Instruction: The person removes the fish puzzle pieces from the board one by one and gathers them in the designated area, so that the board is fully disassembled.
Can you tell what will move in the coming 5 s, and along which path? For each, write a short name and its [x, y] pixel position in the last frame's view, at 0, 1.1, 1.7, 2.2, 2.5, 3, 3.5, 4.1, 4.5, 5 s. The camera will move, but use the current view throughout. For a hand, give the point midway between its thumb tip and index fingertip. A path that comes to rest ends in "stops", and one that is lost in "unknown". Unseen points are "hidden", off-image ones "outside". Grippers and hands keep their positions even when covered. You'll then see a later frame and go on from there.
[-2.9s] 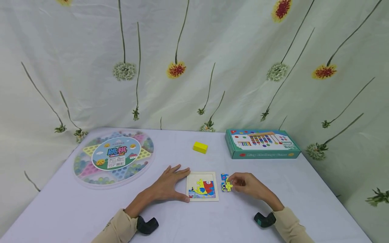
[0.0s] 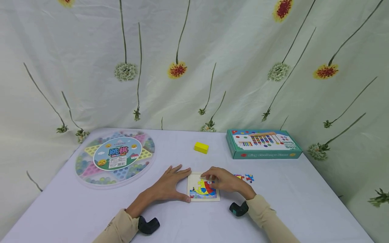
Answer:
yellow fish body puzzle piece: [203, 186] [203, 186] [203, 186] [202, 185] [202, 185] [203, 184] [209, 181] [229, 177] [237, 180] [241, 186]
right hand: [197, 181] [197, 182] [197, 182] [195, 181] [195, 181] [196, 179] [203, 176] [224, 174] [232, 177] [235, 182]

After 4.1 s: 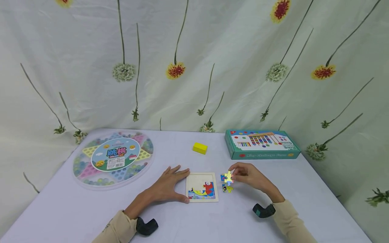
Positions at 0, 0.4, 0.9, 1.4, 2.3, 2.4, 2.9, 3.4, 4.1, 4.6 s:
yellow fish body puzzle piece: [228, 178] [236, 181] [240, 186] [240, 187] [241, 188] [240, 188] hidden hidden hidden hidden
right hand: [223, 174] [231, 177] [234, 183] [234, 184] [233, 183] [232, 182] [210, 179] [202, 183] stops

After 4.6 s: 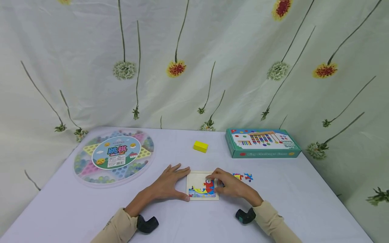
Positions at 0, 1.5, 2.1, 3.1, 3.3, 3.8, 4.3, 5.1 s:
red fish tail puzzle piece: [210, 185] [209, 184] [212, 181] [244, 178] [251, 180] [253, 184] stops
right hand: [202, 184] [202, 184] [205, 181] [238, 178] [244, 180] [246, 185] stops

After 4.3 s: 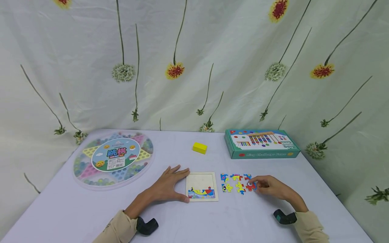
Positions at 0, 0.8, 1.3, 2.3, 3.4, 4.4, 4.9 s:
right hand: [244, 186] [245, 187] [237, 183] [187, 183] [187, 191] stops

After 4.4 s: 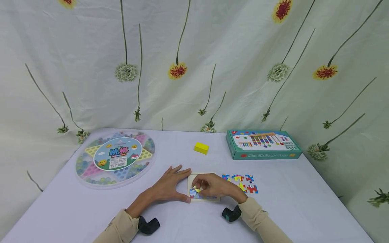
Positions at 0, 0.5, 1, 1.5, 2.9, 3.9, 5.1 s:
blue corner puzzle piece with pink spot: [194, 193] [194, 193] [194, 192] [198, 190] [229, 196] [231, 200] [230, 200]
right hand: [188, 190] [187, 190] [187, 189] [191, 186] [223, 192] stops

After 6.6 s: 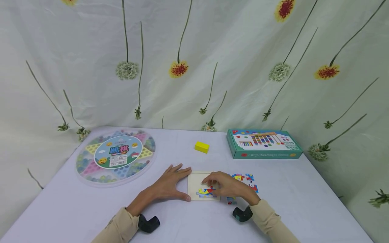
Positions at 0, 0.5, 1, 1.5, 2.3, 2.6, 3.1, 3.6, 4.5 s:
blue and yellow edge puzzle piece: [204, 193] [204, 193] [203, 192] [204, 192] [203, 192] [203, 192] [205, 189] [211, 188] [232, 187]
right hand: [199, 188] [201, 191] [201, 192] [200, 191] [199, 192] [199, 190] [201, 185] [208, 185] [229, 187]

